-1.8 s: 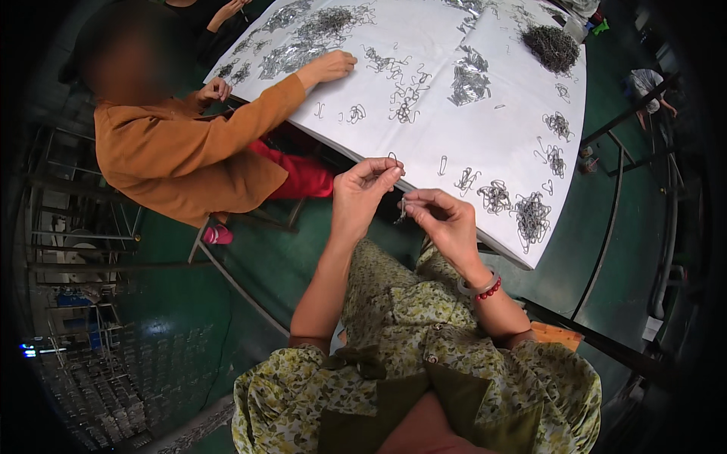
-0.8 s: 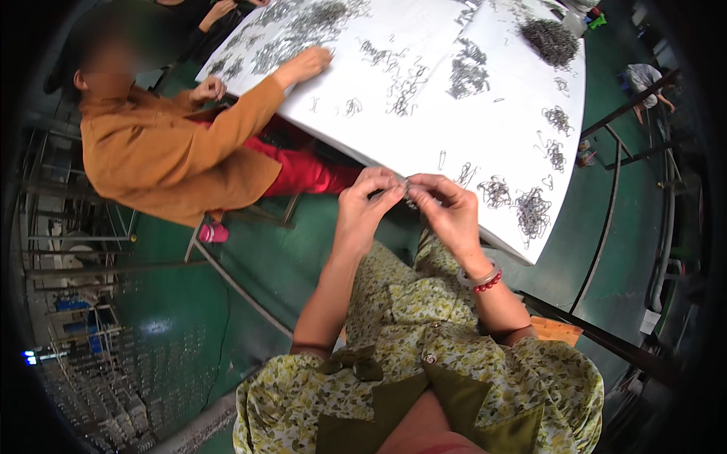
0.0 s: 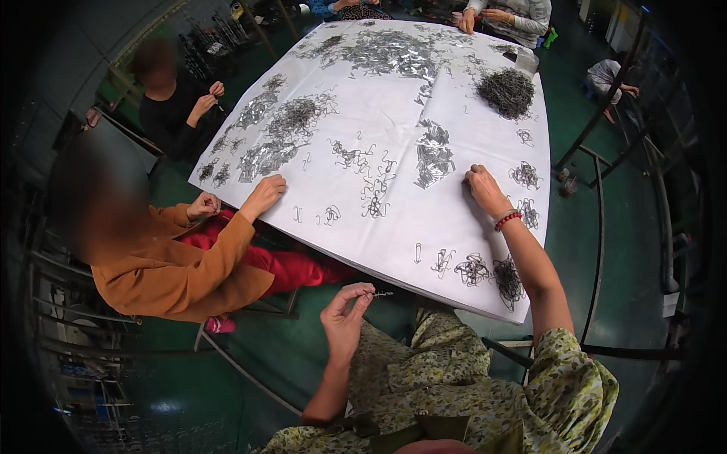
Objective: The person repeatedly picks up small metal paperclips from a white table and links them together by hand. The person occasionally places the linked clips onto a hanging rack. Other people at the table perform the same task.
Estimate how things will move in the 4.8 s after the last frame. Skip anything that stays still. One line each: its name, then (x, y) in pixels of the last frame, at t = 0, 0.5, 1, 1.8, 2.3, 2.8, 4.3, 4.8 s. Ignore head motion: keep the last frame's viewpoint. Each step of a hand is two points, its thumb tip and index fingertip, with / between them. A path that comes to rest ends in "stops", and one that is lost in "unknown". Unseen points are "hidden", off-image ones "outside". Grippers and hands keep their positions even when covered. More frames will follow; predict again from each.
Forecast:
chain of linked metal clips: (381, 294) (396, 295) (401, 298) (393, 299) (398, 293) (384, 299) (397, 292) (391, 301)
small flat metal clip: (469, 171) (391, 287) (398, 291) hidden hidden hidden hidden hidden
bent wire hook: hidden hidden hidden (370, 208) (390, 280) hidden hidden hidden
left hand: (370, 294)/(367, 289) (387, 292)/(385, 285) (395, 298)/(393, 293) (367, 208)/(364, 206) (387, 288)/(384, 282) (379, 285)/(377, 281) (390, 292)/(387, 281) (371, 209)/(369, 207)
right hand: (474, 182)/(470, 182) (402, 292)/(395, 281) (402, 290)/(401, 287) (401, 296)/(392, 287) (402, 290)/(397, 276) (418, 233)/(415, 221) (398, 286)/(397, 278) (396, 310)/(389, 308)

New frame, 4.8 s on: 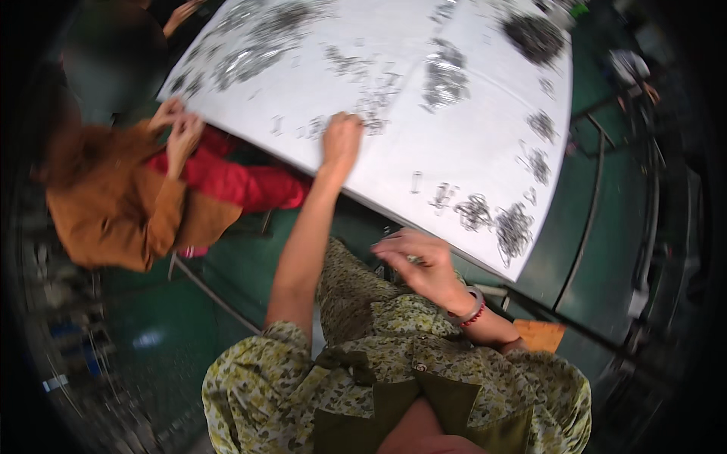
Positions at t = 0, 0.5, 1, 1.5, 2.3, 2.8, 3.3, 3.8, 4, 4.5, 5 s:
chain of linked metal clips: (381, 241) hidden hidden hidden hidden (376, 230) (379, 245) (376, 242) (366, 242) (371, 231) (356, 240)
bent wire hook: (363, 123) (464, 172) (486, 169) (517, 158) hidden hidden hidden hidden hidden hidden hidden
bent wire hook: hidden hidden hidden hidden (355, 110) (367, 213) (377, 226) hidden hidden hidden hidden
small flat metal clip: hidden hidden hidden hidden hidden hidden hidden hidden hidden (420, 95) (373, 202)
left hand: (360, 127)/(358, 124) (450, 164)/(449, 162) (476, 167)/(475, 163) (509, 158)/(504, 150) (352, 117)/(349, 112) (356, 205)/(357, 200) (375, 239)/(371, 232) (369, 229)/(366, 224) (350, 228)/(350, 220) (338, 225)/(338, 220) (351, 222)/(349, 218)
right hand: (386, 252)/(378, 249) (378, 288)/(365, 282) (371, 310)/(357, 308) (383, 298)/(374, 288) (380, 272)/(372, 266) (379, 229)/(375, 218) (385, 233)/(380, 220) (390, 228)/(389, 207) (411, 141)/(406, 131) (418, 117)/(415, 113) (383, 202)/(377, 194)

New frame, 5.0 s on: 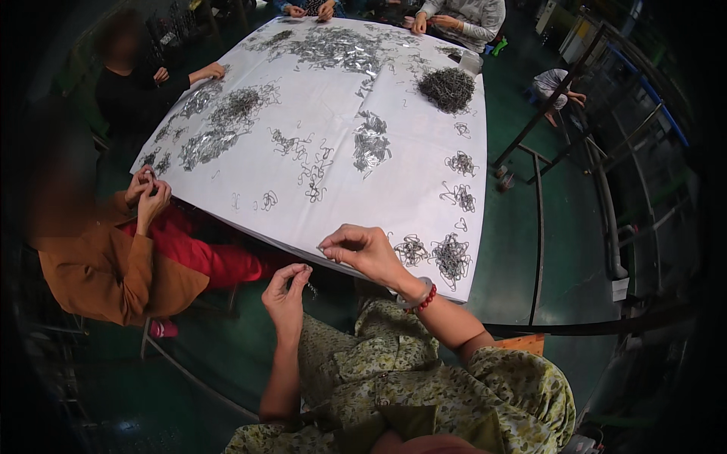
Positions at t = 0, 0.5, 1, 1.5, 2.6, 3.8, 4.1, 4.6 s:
chain of linked metal clips: (311, 286) (324, 280) (320, 282) (330, 285) (330, 278) (323, 279) (330, 276) (328, 272)
small flat metal clip: (320, 250) (323, 268) hidden hidden hidden hidden hidden hidden
bent wire hook: hidden hidden hidden (313, 195) (329, 264) hidden hidden hidden
small flat metal clip: hidden hidden hidden hidden hidden (371, 164) (359, 187) (329, 264)
left hand: (305, 271)/(303, 268) (320, 274)/(316, 269) (301, 240)/(299, 234) (310, 198)/(309, 195) (324, 271)/(324, 265) (318, 278)/(317, 274) (323, 275)/(321, 272) (325, 272)/(322, 266)
right hand: (329, 248)/(324, 243) (326, 270)/(324, 265) (330, 285)/(325, 269) (334, 290)/(330, 276) (338, 270)/(335, 260) (376, 179)/(371, 178) (365, 192)/(362, 187) (335, 273)/(333, 266)

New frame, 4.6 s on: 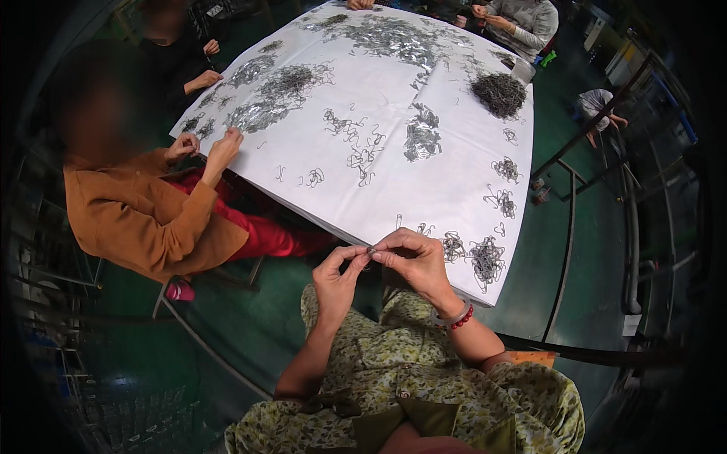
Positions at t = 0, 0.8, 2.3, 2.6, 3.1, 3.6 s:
chain of linked metal clips: (369, 257) (367, 283) (379, 262) (378, 255) (372, 259) (375, 252)
left hand: (365, 257)/(363, 250) (355, 276)/(358, 259) (375, 262)/(369, 254) (371, 255)/(367, 249) (364, 257)/(364, 255) (369, 251)/(367, 247)
right hand: (377, 259)/(375, 252) (370, 283)/(367, 273) (385, 258)/(382, 247) (384, 255)/(381, 239) (420, 150)/(421, 151) (418, 161)/(417, 158)

